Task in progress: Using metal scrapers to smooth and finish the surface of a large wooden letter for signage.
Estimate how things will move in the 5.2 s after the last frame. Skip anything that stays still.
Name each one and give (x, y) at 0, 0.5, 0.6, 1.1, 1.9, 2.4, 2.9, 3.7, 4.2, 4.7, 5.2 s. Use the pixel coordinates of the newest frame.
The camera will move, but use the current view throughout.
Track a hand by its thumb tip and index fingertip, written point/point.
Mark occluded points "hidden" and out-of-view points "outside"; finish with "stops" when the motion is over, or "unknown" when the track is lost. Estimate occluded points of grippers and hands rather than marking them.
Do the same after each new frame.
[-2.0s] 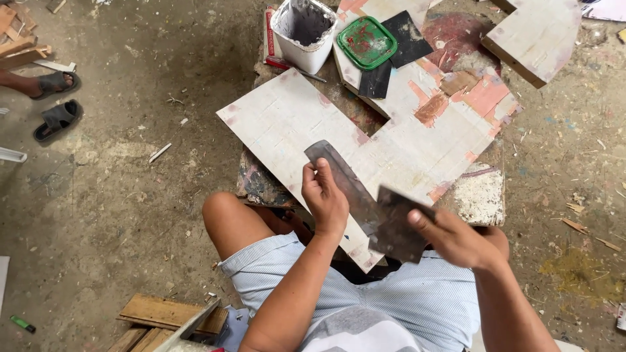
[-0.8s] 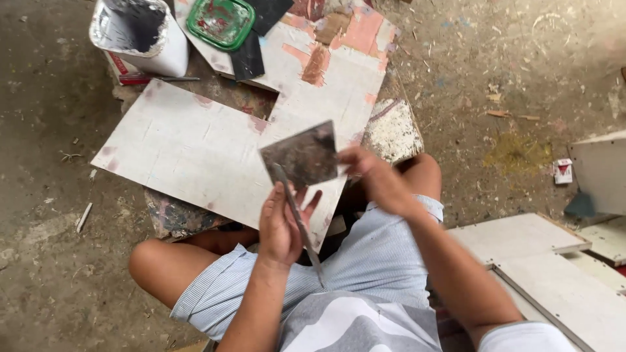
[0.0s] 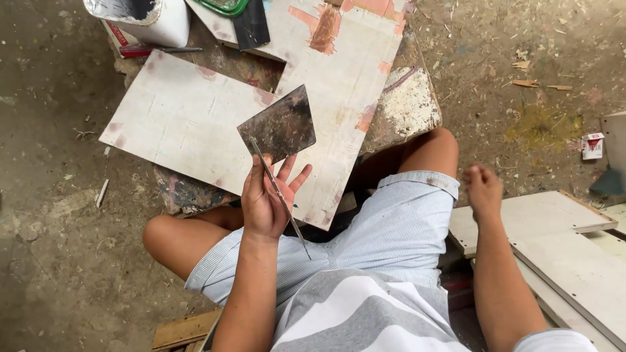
long narrow metal scraper: (282, 198) (277, 201) (277, 201) (277, 201) (277, 198) (275, 198) (275, 199) (279, 204) (289, 195) (345, 178) (317, 154)
wide rectangular metal scraper: (278, 125) (275, 128) (272, 129) (274, 130) (275, 130) (272, 131) (272, 130) (273, 131) (282, 128) (392, 102) (389, 161)
left hand: (255, 158)/(268, 166) (251, 161)/(265, 168) (249, 161)/(263, 169) (252, 161)/(265, 168) (253, 159)/(266, 167) (251, 162)/(264, 168) (251, 162)/(264, 168) (250, 161)/(262, 168) (266, 151)/(277, 157) (324, 139)/(334, 150) (291, 134)/(295, 131)
right hand: (470, 169)/(463, 174) (406, 212)/(389, 208) (420, 203)/(401, 198) (398, 197)/(378, 179) (397, 210)/(376, 192) (400, 215)/(385, 200) (383, 221)/(371, 208) (384, 220)/(371, 216) (394, 168)/(393, 167) (415, 106)/(404, 111) (397, 145)/(395, 147)

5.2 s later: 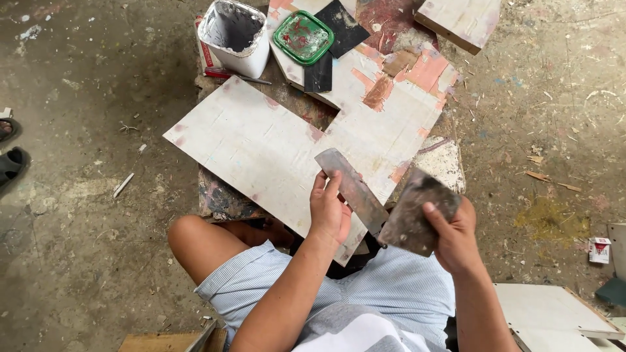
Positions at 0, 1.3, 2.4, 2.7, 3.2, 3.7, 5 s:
long narrow metal scraper: (352, 193) (349, 227) (369, 183) (350, 181) (381, 183) (366, 196) (386, 182)
wide rectangular metal scraper: (420, 212) (443, 190) (413, 200) (415, 216) (405, 247) hidden (547, 287)
left hand: (334, 170)/(337, 169) (364, 195)/(378, 187) (354, 158)/(353, 187) (331, 158)/(336, 184) (379, 167)/(374, 195) (360, 173)/(358, 192) (368, 177)/(376, 180)
right hand: (430, 199)/(427, 201) (454, 177)/(457, 180) (425, 199)/(411, 215) (426, 208)/(424, 231) (395, 204)/(401, 190) (584, 208)/(582, 211) (559, 255)/(551, 243)

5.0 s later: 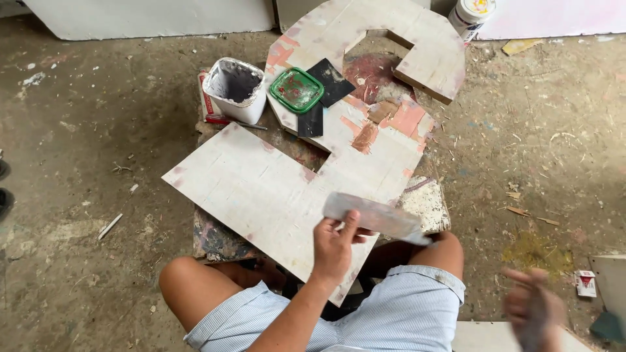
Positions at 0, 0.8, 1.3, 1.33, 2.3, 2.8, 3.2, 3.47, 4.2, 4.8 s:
long narrow metal scraper: (374, 217) (355, 261) (318, 223) (309, 231) (224, 267) (212, 312) (204, 254) (222, 274) (261, 259) (328, 247)
wide rectangular metal scraper: (534, 318) (402, 303) (338, 280) (326, 287) (205, 290) outside outside (168, 285) (274, 309) (376, 297)
left hand: (357, 213)/(364, 215) (358, 254)/(358, 252) (247, 243)/(251, 224) (244, 243)/(259, 224) (213, 236)/(238, 221) (208, 254)/(236, 238) (189, 244)/(199, 242) (200, 253)/(206, 244) (244, 238)/(253, 236) (313, 232)/(315, 224)
right hand: (540, 285)/(532, 273) (366, 257)/(387, 278) (321, 235)/(325, 244) (311, 242)/(306, 237) (296, 226)/(292, 215) (230, 265)/(227, 247) (254, 272)/(246, 250) (275, 235)/(274, 224) (271, 257)/(282, 272) (340, 256)/(334, 263)

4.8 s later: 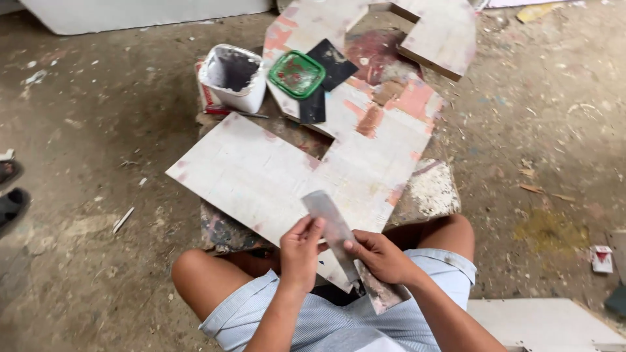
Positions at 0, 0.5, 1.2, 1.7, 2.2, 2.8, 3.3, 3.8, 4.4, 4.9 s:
long narrow metal scraper: (335, 235) (444, 188) (419, 185) (375, 178) stops
wide rectangular metal scraper: (383, 287) (445, 231) (446, 194) (437, 192) stops
green plastic lid: (296, 74) (296, 74) (296, 74) (296, 74) (292, 73) (289, 46) (226, 69) (233, 67) stops
large black sandpaper sheet: (333, 65) (333, 65) (333, 65) (333, 65) (333, 65) (333, 65) (333, 65) (333, 65) (333, 76) (318, 101)
left hand: (319, 221)/(321, 212) (277, 208)/(282, 201) (284, 161)/(270, 149) (286, 161)/(274, 150) stops
right hand: (347, 244)/(341, 251) (441, 197)/(443, 195) (448, 184)/(465, 170) (361, 119)/(378, 85) (287, 99)/(299, 53) (275, 73)/(296, 29) (228, 98)/(222, 42) (275, 52)/(296, 31) (318, 74)/(334, 66) (302, 107)/(330, 78)

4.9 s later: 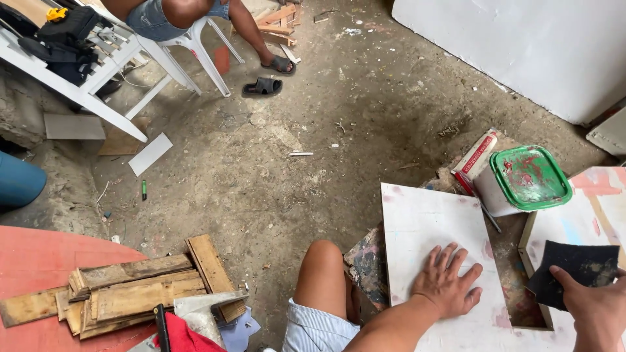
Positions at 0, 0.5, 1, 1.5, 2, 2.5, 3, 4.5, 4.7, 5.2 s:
large black sandpaper sheet: (574, 276) (533, 289) (551, 302) outside outside outside outside hidden hidden hidden
large white wooden letter: (577, 328) (577, 328) (577, 328) (577, 328) (577, 328) outside outside outside outside outside
left hand: (480, 291)/(478, 268) (482, 290)/(479, 269) (480, 290)/(479, 267) (479, 287)/(484, 266) (397, 307)/(389, 282) (412, 351)/(405, 343) outside outside outside outside
right hand: (552, 264)/(621, 278) (518, 283)/(557, 269) (584, 328)/(554, 300) outside outside outside outside outside outside outside

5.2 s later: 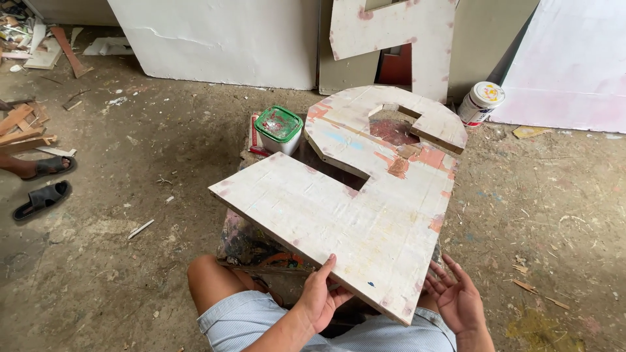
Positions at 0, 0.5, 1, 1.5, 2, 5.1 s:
large white wooden letter: (381, 165) (383, 164) (394, 148) (428, 109) (560, 83) outside
left hand: (333, 254)/(351, 265) (339, 252)/(337, 273) (376, 217)/(354, 252) (518, 113)/(476, 156) outside outside
right hand: (456, 266)/(443, 255) (431, 241)/(415, 242) (452, 220)/(441, 216) (547, 170)/(518, 149) outside outside

